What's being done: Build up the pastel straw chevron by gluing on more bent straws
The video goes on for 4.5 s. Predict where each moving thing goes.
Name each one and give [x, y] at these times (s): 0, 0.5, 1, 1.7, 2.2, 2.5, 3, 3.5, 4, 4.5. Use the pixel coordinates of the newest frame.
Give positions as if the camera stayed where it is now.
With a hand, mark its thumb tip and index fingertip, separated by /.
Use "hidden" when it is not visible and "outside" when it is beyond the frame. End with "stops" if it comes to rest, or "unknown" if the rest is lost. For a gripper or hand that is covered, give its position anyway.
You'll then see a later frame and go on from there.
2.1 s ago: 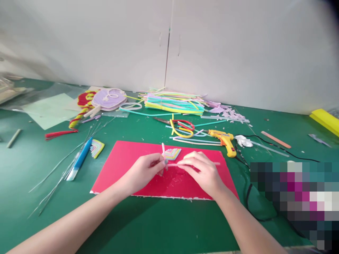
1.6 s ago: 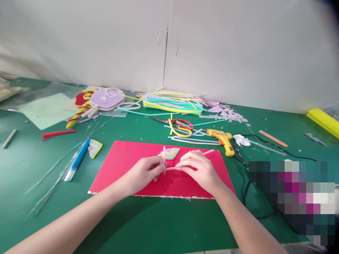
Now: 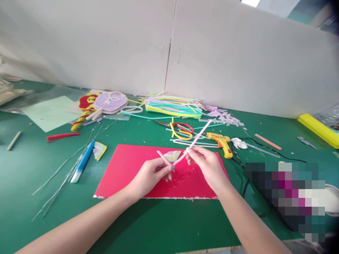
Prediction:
pink bent straw: [184, 155] [187, 154] [188, 155] [186, 155] [186, 155] [186, 155] [191, 151] [190, 152] [190, 150] [187, 152]
pastel striped straw chevron: [173, 156] [173, 156] [174, 153] [176, 160] [176, 160] [176, 161] [177, 151] [175, 151] [172, 152] [167, 145]
left hand: [174, 166]/[172, 173] [166, 155]/[165, 154] [168, 153]/[166, 154] [168, 159]/[167, 159] [168, 159]/[167, 159] [170, 160]/[168, 158] [176, 157]/[173, 158] [174, 155]/[170, 156] [173, 155]/[170, 155] [168, 149]/[165, 152]
right hand: [188, 150]/[187, 154] [190, 147]/[190, 152] [188, 151]/[187, 152] [186, 151]/[186, 155] [186, 151]/[186, 154] [182, 155]/[185, 155] [186, 151]/[189, 151] [183, 153]/[185, 152] [187, 149]/[186, 151] [187, 149]/[185, 152]

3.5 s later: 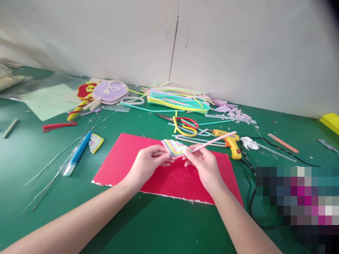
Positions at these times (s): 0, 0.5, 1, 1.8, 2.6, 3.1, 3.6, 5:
pastel striped straw chevron: [175, 148] [173, 149] [167, 141] [175, 149] [176, 150] [175, 151] [174, 153] [174, 157]
left hand: [174, 153]/[170, 153] [174, 153]/[171, 152] [167, 146]/[164, 148] [170, 150]/[169, 154] [171, 150]/[169, 154] [167, 145]/[167, 149] [165, 142]/[164, 150] [169, 153]/[166, 155]
right hand: [184, 151]/[187, 150] [190, 147]/[188, 149] [190, 147]/[187, 150] [187, 149]/[186, 151] stops

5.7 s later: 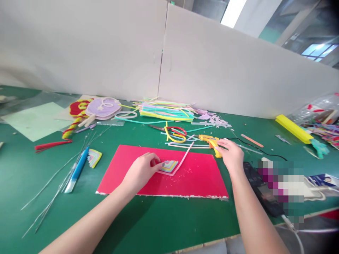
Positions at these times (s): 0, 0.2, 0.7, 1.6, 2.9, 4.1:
pastel striped straw chevron: [168, 167] [168, 166] [167, 166] [170, 167] [163, 136] [164, 137]
yellow hot glue gun: [213, 143] [213, 142] [218, 138] [206, 134] [195, 137] [194, 138]
left hand: [161, 163]/[159, 164] [159, 162]/[158, 162] [157, 164]/[156, 160] [164, 164]/[167, 162] [163, 140]/[164, 137] [163, 140]/[165, 138]
right hand: [215, 144]/[217, 142] [215, 142]/[218, 142] [214, 142]/[219, 142] [199, 141]/[203, 143] [192, 150]/[194, 146] [195, 150]/[195, 149]

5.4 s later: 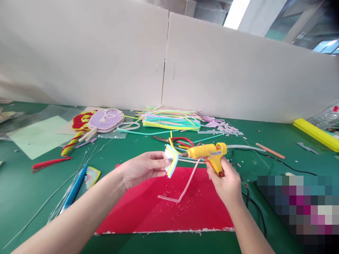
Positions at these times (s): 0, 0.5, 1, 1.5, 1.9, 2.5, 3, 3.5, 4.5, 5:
pink bent straw: [186, 188] [186, 188] [186, 188] [186, 188] [186, 188] [186, 188] [186, 188] [186, 187] [185, 167] [182, 171]
pastel striped straw chevron: [172, 159] [173, 163] [173, 166] [174, 174] [174, 174] [175, 177] [174, 174] [166, 162] [167, 162] [170, 176]
yellow hot glue gun: [211, 154] [211, 154] [217, 156] [212, 157] [213, 157] [212, 157] [223, 152] [217, 158] stops
left hand: [175, 163]/[174, 160] [176, 166]/[175, 166] [176, 168]/[176, 169] [177, 176]/[174, 180] [178, 176]/[174, 180] [179, 181]/[172, 184] [177, 178]/[172, 179] [166, 165]/[162, 167] [167, 163]/[161, 167] [170, 177]/[165, 179]
right hand: [210, 164]/[210, 163] [210, 165]/[211, 162] [203, 168]/[213, 163] [209, 167]/[210, 163] [211, 166]/[210, 160] [211, 166]/[212, 161] [214, 159]/[222, 158] [193, 172]/[199, 183] [185, 166]/[187, 168] [180, 169]/[185, 174]

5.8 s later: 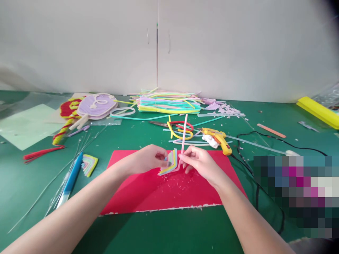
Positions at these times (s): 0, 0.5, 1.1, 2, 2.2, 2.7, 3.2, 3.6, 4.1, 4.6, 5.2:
left hand: [171, 163]/[166, 167] [172, 165]/[166, 169] [171, 166]/[165, 169] [170, 166]/[165, 169] [170, 167]/[165, 169] [172, 167]/[166, 171] [164, 161]/[166, 164] [161, 176]/[164, 175] [159, 175]/[164, 176] [157, 176]/[161, 176] [157, 175]/[160, 177]
right hand: [178, 155]/[184, 159] [178, 155]/[184, 160] [177, 156]/[183, 160] [179, 151]/[181, 159] [178, 153]/[179, 159] [175, 160]/[178, 163] [183, 155]/[186, 160] [179, 172]/[173, 169] [181, 171]/[173, 169] [180, 171]/[172, 170] [180, 170]/[174, 172]

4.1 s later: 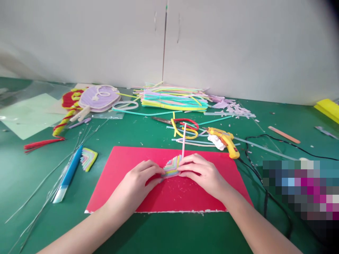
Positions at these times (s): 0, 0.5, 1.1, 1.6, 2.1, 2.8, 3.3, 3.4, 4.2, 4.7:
left hand: [160, 176]/[165, 176] [158, 176]/[162, 176] [157, 175]/[161, 177] [157, 176]/[159, 182] [159, 175]/[160, 179] [159, 177]/[159, 184] [157, 174]/[160, 179] [157, 171]/[162, 172] [170, 185]/[179, 174] [166, 179]/[176, 170]
right hand: [183, 173]/[175, 170] [182, 172]/[174, 171] [182, 172]/[175, 173] [182, 173]/[175, 173] [182, 173]/[175, 173] [182, 173]/[175, 173] [186, 168]/[179, 165] [188, 165]/[181, 163] [188, 163]/[180, 160] [201, 153]/[195, 149]

